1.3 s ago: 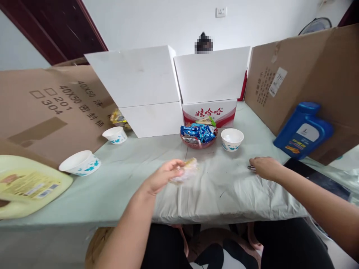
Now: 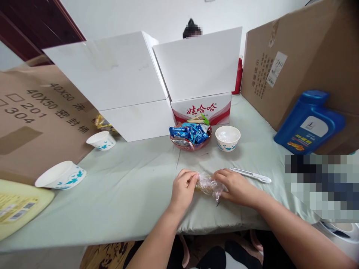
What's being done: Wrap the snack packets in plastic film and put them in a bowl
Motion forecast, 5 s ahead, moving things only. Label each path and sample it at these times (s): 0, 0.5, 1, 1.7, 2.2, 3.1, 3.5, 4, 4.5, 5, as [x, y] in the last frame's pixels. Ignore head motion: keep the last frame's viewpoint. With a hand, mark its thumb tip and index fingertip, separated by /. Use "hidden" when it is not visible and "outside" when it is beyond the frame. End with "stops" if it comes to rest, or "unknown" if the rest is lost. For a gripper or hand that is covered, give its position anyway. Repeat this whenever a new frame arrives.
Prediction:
clear plastic film: [210, 186] [212, 178] [218, 178] [205, 178] [205, 166] [202, 190] [212, 193] [214, 192] [198, 199] [199, 198]
yellow snack packet: [206, 187] [202, 179] [209, 179] [206, 179] [209, 175] [202, 190] [214, 153] [189, 122] stops
left hand: [196, 175]/[199, 177] [195, 178]/[195, 176] [170, 167]/[165, 169] [170, 170]/[171, 168] [198, 182]/[202, 167] [196, 217]/[195, 215] [195, 216]/[192, 192] [197, 216]/[194, 189] [189, 186]/[193, 179] [184, 191]/[182, 175]
right hand: [218, 191]/[212, 180] [224, 170]/[226, 173] [233, 162]/[235, 162] [227, 165]/[224, 165] [214, 178]/[212, 171] [212, 185]/[213, 183] [223, 148]/[224, 153] [194, 123]/[192, 120] [199, 199]/[197, 186] [206, 189]/[208, 168]

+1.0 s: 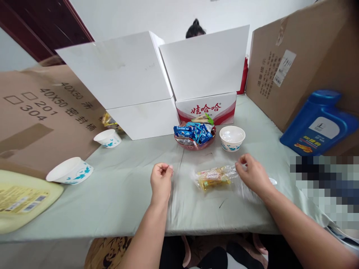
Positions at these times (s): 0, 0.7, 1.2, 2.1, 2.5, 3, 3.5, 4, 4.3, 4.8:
clear plastic film: [222, 178] [209, 178] [209, 166] [204, 190] [213, 193] [214, 193] [198, 200] [199, 199] [200, 197] [192, 194]
yellow snack packet: [213, 179] [210, 178] [212, 174] [206, 189] [218, 153] [192, 121] stops
left hand: [174, 165]/[169, 167] [174, 169]/[175, 167] [202, 181]/[205, 166] [200, 217]/[199, 214] [198, 216]/[195, 191] [200, 215]/[198, 189] [193, 185]/[196, 178] [187, 189]/[185, 174] [192, 187]/[188, 168] [192, 228]/[190, 210]
right hand: [238, 163]/[239, 163] [231, 165]/[228, 165] [218, 178]/[216, 171] [216, 185]/[217, 183] [227, 148]/[228, 153] [198, 123]/[196, 119] [203, 198]/[200, 186] [209, 188]/[212, 168] [211, 185]/[214, 160] [233, 229]/[218, 200]

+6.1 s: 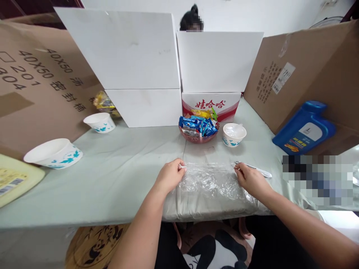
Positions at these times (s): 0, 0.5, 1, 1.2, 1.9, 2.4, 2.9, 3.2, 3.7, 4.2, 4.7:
clear plastic film: [210, 183] [207, 182] [216, 184] [208, 185] [218, 184] [219, 178] [218, 177] [226, 181] [223, 186] [215, 177] [214, 181]
left hand: [184, 169]/[184, 168] [179, 163]/[178, 160] [200, 197]/[202, 178] [194, 196]/[198, 176] [186, 196]/[189, 199] [192, 169]/[193, 170] [211, 188]/[210, 174] [208, 185]/[207, 172] [228, 232]/[234, 208] [214, 201]/[218, 193] [209, 184]/[214, 175]
right hand: [237, 170]/[235, 170] [232, 168]/[233, 167] [230, 170]/[229, 165] [214, 203]/[209, 176] [253, 201]/[246, 201] [247, 175]/[247, 175] [226, 209]/[222, 178] [251, 209]/[244, 191] [253, 203]/[243, 208] [212, 161]/[208, 161] [209, 162]/[208, 161]

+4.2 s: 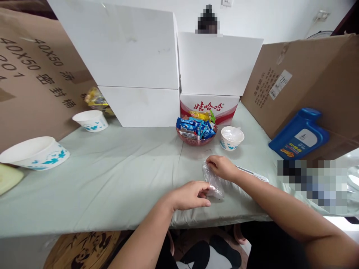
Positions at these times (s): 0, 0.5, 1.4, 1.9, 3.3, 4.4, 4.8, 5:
white paper bowl with teal pattern: [232, 138] [232, 138] [232, 138] [232, 138] [232, 138] [232, 139] [239, 134] [245, 124]
left hand: [210, 208]/[215, 198] [206, 189]/[212, 180] [205, 190]/[207, 191] [201, 184]/[207, 184] [206, 180]/[207, 179] stops
right hand: [209, 164]/[205, 165] [206, 165]/[205, 164] [213, 193]/[207, 182] [213, 203]/[207, 184] [217, 176]/[214, 174] [221, 145]/[222, 139] [233, 136]/[233, 132] [242, 129]/[243, 124]

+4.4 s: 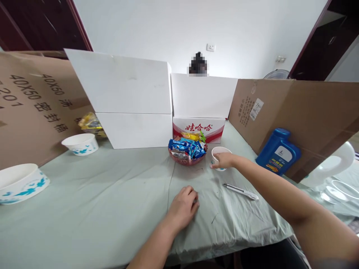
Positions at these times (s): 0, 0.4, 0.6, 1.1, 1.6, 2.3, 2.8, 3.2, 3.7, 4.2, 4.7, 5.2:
yellow snack packet: [190, 137] [190, 137] [190, 137] [190, 137] [213, 140] [230, 130] [239, 125] stops
white paper bowl with teal pattern: [221, 158] [227, 153] [231, 144] [232, 128] [232, 128] [232, 128] hidden hidden hidden hidden hidden hidden
red bowl of snack packets: [188, 150] [188, 150] [188, 150] [188, 150] [210, 153] [227, 140] [236, 133] stops
white paper bowl with teal pattern: [80, 144] [80, 144] [80, 144] [80, 144] [80, 144] [80, 144] [80, 144] [80, 144] [79, 144] [83, 143] [50, 164] [61, 178]
clear plastic bowl: [95, 132] [95, 132] [95, 132] [95, 132] [95, 132] [95, 132] [95, 132] [95, 132] [95, 132] [94, 128] [87, 145] [99, 156]
bunch of assorted snack packets: [91, 123] [91, 123] [91, 123] [91, 123] [91, 123] [91, 123] [91, 123] [91, 123] [91, 123] [90, 122] [81, 136] [96, 147]
film-wrapped teal and pink snack packet: hidden hidden hidden hidden hidden hidden hidden hidden hidden hidden [95, 136] [116, 141]
left hand: [196, 203]/[198, 202] [196, 203]/[198, 202] [196, 204]/[198, 202] [196, 203]/[198, 202] [197, 203]/[199, 202] [196, 204]/[199, 203] [202, 203]/[200, 201] [164, 185]/[163, 186] [95, 146]/[91, 139] [111, 136]/[105, 134] [91, 149]/[82, 149] [102, 163]/[99, 164]
right hand: [212, 164]/[213, 157] [223, 154]/[224, 150] [231, 147]/[232, 143] [214, 152]/[212, 145] [226, 161]/[226, 156] unknown

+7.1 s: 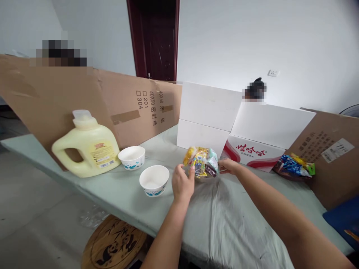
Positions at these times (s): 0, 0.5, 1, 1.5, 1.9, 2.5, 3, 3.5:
clear plastic bowl: [203, 169] [206, 168] [207, 162] [228, 160] [232, 161] [226, 160] [244, 169] [244, 169]
bunch of assorted snack packets: [201, 162] [197, 171] [196, 171] [203, 171] [204, 170] [202, 172] [199, 170] [201, 172]
film-wrapped teal and pink snack packet: [212, 160] [206, 172] [206, 172] [214, 173] [215, 170] [208, 167] [208, 167] [232, 186]
left hand: [193, 167]/[183, 163] [212, 179]/[204, 161] [212, 179]/[204, 163] [212, 176]/[210, 169] [212, 182]/[213, 168] [215, 185]/[219, 178] [208, 178]/[212, 168] [223, 180]/[222, 173]
right hand: [213, 161]/[213, 162] [208, 165]/[209, 162] [210, 169]/[208, 151] [230, 161]/[236, 153] [234, 170]/[237, 155] [226, 163]/[233, 152] [256, 180]/[254, 183] [286, 231]/[281, 224]

